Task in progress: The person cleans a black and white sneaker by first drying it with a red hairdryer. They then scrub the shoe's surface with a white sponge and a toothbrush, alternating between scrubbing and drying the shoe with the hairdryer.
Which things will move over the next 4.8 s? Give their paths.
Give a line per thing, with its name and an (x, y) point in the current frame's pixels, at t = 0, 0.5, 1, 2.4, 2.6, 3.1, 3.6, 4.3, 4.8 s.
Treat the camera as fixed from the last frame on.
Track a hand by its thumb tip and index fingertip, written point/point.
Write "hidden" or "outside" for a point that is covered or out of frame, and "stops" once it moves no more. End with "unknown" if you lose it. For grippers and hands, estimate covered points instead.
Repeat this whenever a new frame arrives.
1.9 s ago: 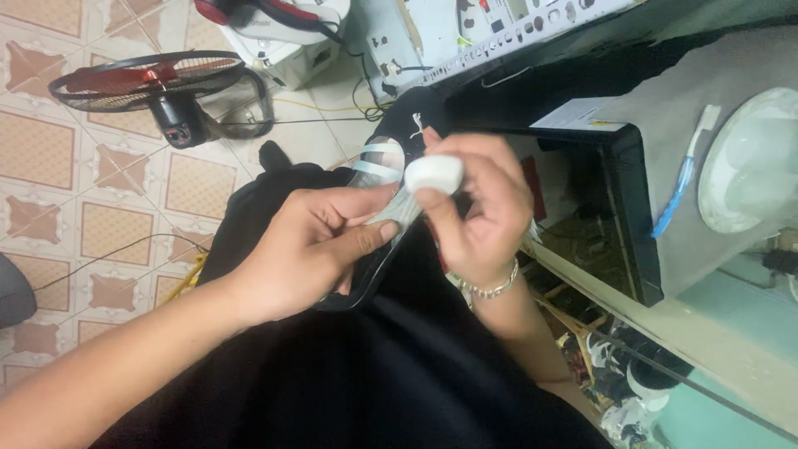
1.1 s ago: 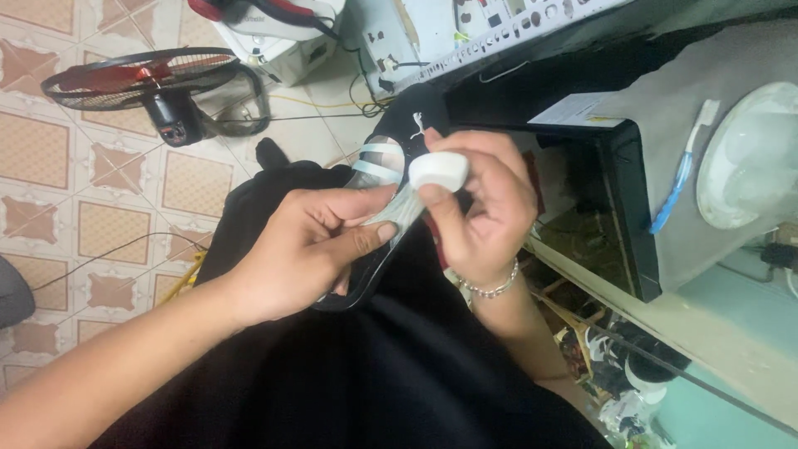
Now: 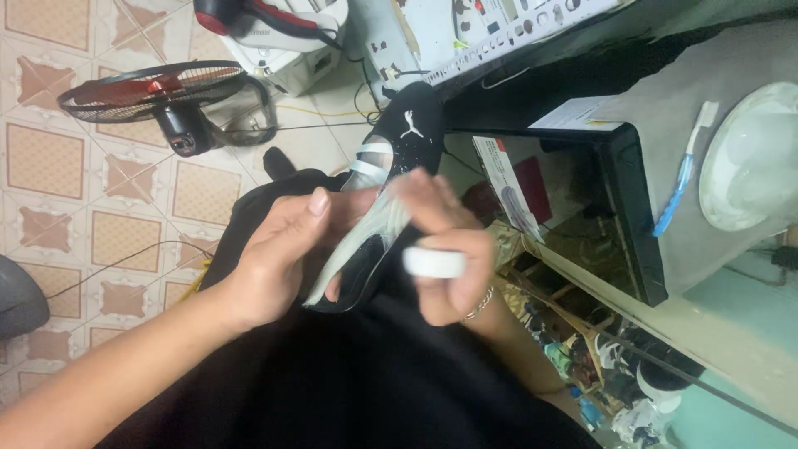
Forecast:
round white sponge: (434, 262) (484, 199) (426, 180) (435, 172) (423, 190) (415, 197) (407, 207) (427, 182) (435, 179)
left hand: (317, 194)/(382, 202) (367, 210)/(391, 178) (382, 228)/(409, 194) (385, 224)/(409, 197) (385, 225)/(411, 201) (386, 224)/(411, 199) (385, 222)/(411, 196) stops
right hand: (418, 286)/(419, 258) (478, 209)/(483, 188) (412, 186)/(428, 159) (415, 188)/(425, 164) (404, 194)/(419, 171) (404, 199)/(418, 176) (401, 210)/(410, 183) (410, 198)/(422, 173) (414, 197)/(427, 171)

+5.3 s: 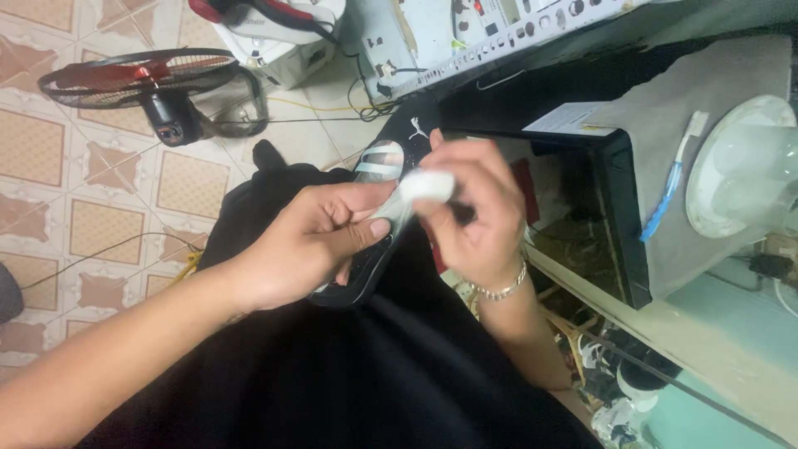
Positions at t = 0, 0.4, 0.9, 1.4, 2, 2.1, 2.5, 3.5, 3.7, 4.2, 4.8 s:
black and white sneaker: (393, 205) (389, 208) (391, 209) (396, 211) (395, 212) (391, 216) (393, 210) (389, 201) (389, 204) (301, 128) (336, 133)
round white sponge: (426, 186) (420, 194) (424, 179) (431, 181) (427, 187) (419, 199) (426, 188) (466, 290) (435, 309) (422, 185) (386, 177)
left hand: (388, 227)/(416, 194) (389, 229)/(418, 197) (385, 236)/(411, 199) (389, 240)/(418, 203) (388, 241)/(417, 205) (389, 241)/(417, 207) (385, 242)/(415, 199) (337, 234)/(391, 196) (329, 201)/(388, 195) (221, 71)/(305, 116) (331, 138)/(325, 166)
right hand: (405, 199)/(418, 173) (400, 206)/(416, 179) (408, 194)/(423, 164) (408, 200)/(423, 171) (413, 202)/(428, 173) (407, 208)/(423, 177) (410, 200)/(426, 175) (425, 294)/(433, 268) (415, 294)/(422, 273) (418, 187)/(420, 162) (319, 180)/(327, 168)

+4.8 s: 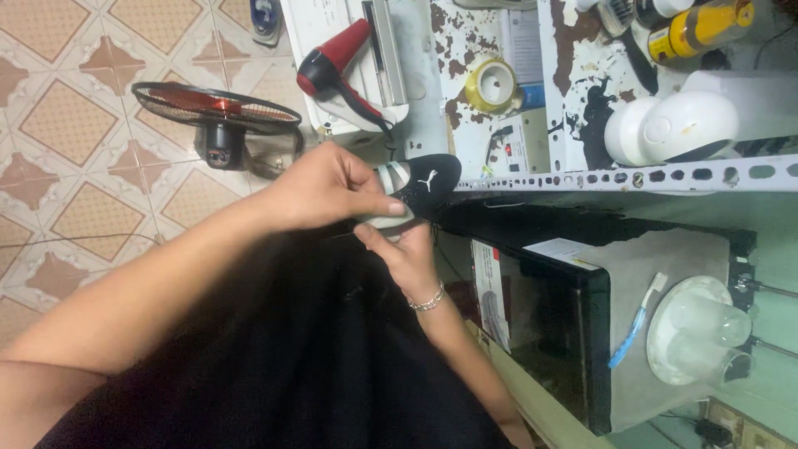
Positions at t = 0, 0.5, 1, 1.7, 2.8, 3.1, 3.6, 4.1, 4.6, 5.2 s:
black and white sneaker: (393, 197) (391, 187) (407, 178) (418, 196) (402, 233) (395, 230) (389, 231) (444, 262) (433, 260) (438, 257)
round white sponge: (415, 244) (393, 230) (399, 215) hidden (630, 313) stops
blue and white toothbrush: (638, 321) (638, 321) (638, 321) (638, 321) (639, 300) (621, 300) (663, 365) (571, 307) (558, 295) (565, 291)
left hand: (395, 199)/(374, 218) (320, 126)/(334, 114) (340, 182)/(337, 134) (369, 192)/(375, 126) (401, 233)/(410, 230) (393, 232)/(400, 228) (383, 236)/(390, 225) (442, 283)/(453, 276) stops
right hand: (361, 227)/(369, 221) (397, 208)/(385, 215) (407, 200)/(406, 184) (405, 223)/(411, 207) (610, 301)/(630, 301) (608, 317)/(622, 319) (637, 356)/(650, 354) (495, 286)/(519, 286) (485, 272)/(497, 270) (486, 272)/(493, 277)

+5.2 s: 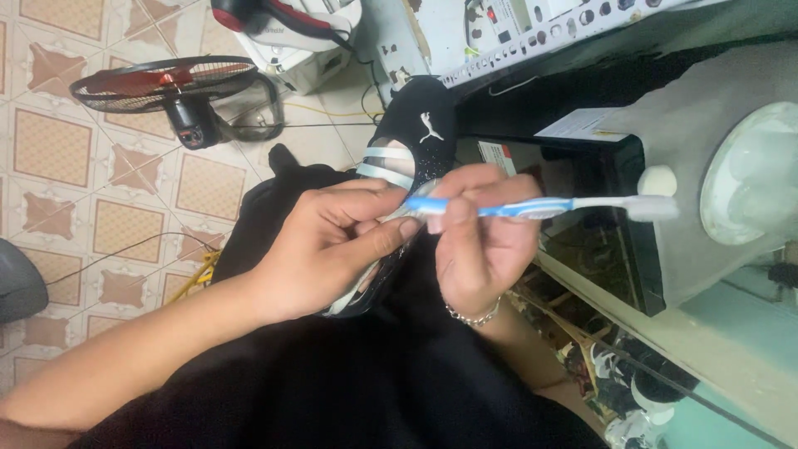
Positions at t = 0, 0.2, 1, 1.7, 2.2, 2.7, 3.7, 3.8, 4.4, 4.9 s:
black and white sneaker: (397, 200) (395, 199) (382, 200) (352, 201) (319, 212) (312, 226) (301, 232) (300, 231) (292, 226) (295, 219)
blue and white toothbrush: (542, 207) (538, 213) (503, 226) (417, 212) (311, 259) (284, 315) (248, 325) (258, 312) (230, 303) (238, 277)
left hand: (408, 233)/(428, 216) (406, 235)/(425, 215) (392, 235)/(411, 213) (358, 237)/(376, 219) (324, 249)/(349, 219) (319, 260)/(342, 242) (310, 267)/(329, 257) (311, 266)/(326, 258) (301, 259)/(320, 249) (307, 253)/(323, 246)
right hand: (452, 203)/(466, 203) (461, 202)/(472, 202) (432, 206)/(455, 197) (438, 195)/(441, 194) (380, 208)/(401, 200) (369, 238)/(386, 236) (331, 244)/(356, 239) (351, 234)/(378, 228) (335, 232)/(360, 228) (345, 212)/(367, 211)

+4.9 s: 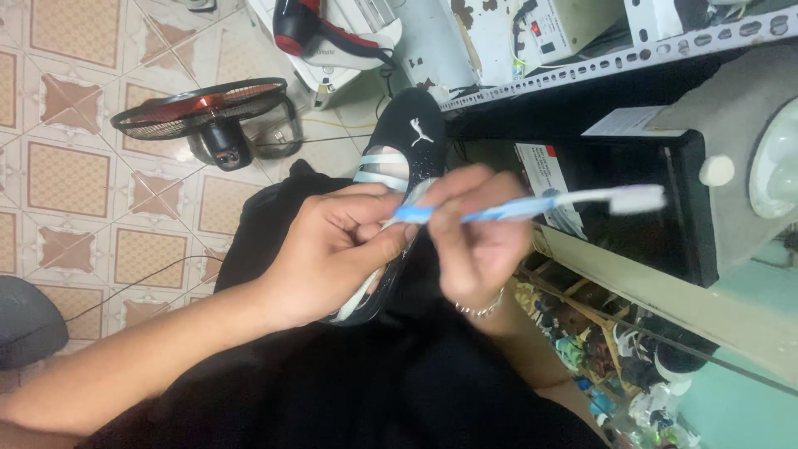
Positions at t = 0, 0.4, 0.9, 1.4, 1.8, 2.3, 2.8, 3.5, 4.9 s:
black and white sneaker: (395, 206) (403, 180) (429, 120) (443, 93) (415, 72) (343, 63) (293, 105) (274, 131) (319, 97)
blue and white toothbrush: (530, 206) (550, 152) (592, 47) outside outside (487, 34) (371, 32) (357, 37) outside
red and black hairdryer: (297, 20) (297, 20) (297, 20) (297, 20) (297, 20) (297, 20) (298, 0) (310, 3) outside
left hand: (408, 237)/(421, 230) (420, 209)/(433, 199) (452, 150)/(459, 148) (471, 116)/(480, 105) (435, 94)/(437, 57) (356, 114)/(355, 46) (302, 123)/(291, 86) (258, 129)/(281, 126) (317, 104)/(316, 77)
right hand: (456, 194)/(472, 194) (455, 169)/(474, 162) (494, 89)/(511, 84) (508, 39)/(521, 29) outside (408, 54)/(421, 85) (349, 46)/(369, 29) (364, 49)/(369, 32) (555, 55)/outside

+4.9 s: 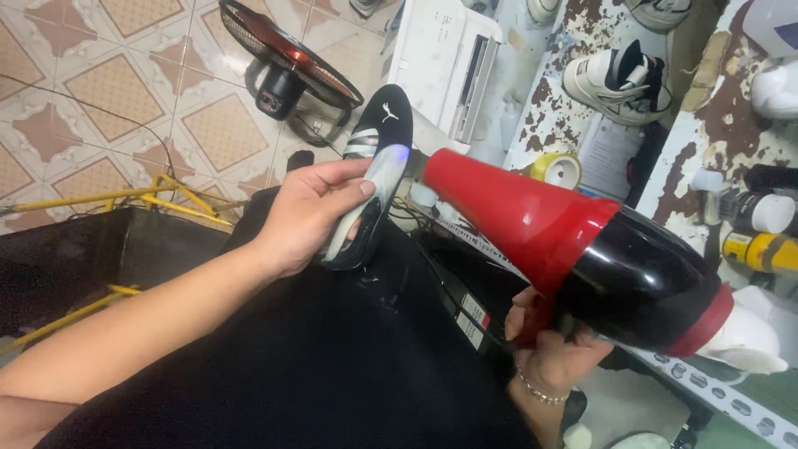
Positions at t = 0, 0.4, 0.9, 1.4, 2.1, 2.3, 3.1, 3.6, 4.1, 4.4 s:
blue and white toothbrush: (605, 339) (659, 353) (669, 356) (665, 357) (655, 365) (656, 365) (669, 361) (656, 364) stops
red and black hairdryer: (580, 247) (566, 243) (584, 252) (572, 254) (569, 255) (567, 255) (580, 250) (567, 253) (574, 257) (562, 257)
left hand: (369, 186)/(385, 166) (368, 194)/(381, 168) (372, 198)/(384, 169) (375, 199)/(384, 177) (379, 206)/(383, 187) (379, 207)/(384, 180) (361, 180)/(384, 172) (364, 183)/(384, 174) (364, 184)/(383, 173) (369, 179)/(383, 177)
right hand: (525, 314)/(600, 276) (545, 321)/(571, 281) (522, 301)/(559, 280) (524, 305)/(563, 282) (521, 306)/(597, 285) (517, 304)/(581, 284) (521, 299)/(564, 274) (516, 298)/(555, 284) (521, 306)/(584, 286) (512, 311)/(574, 286)

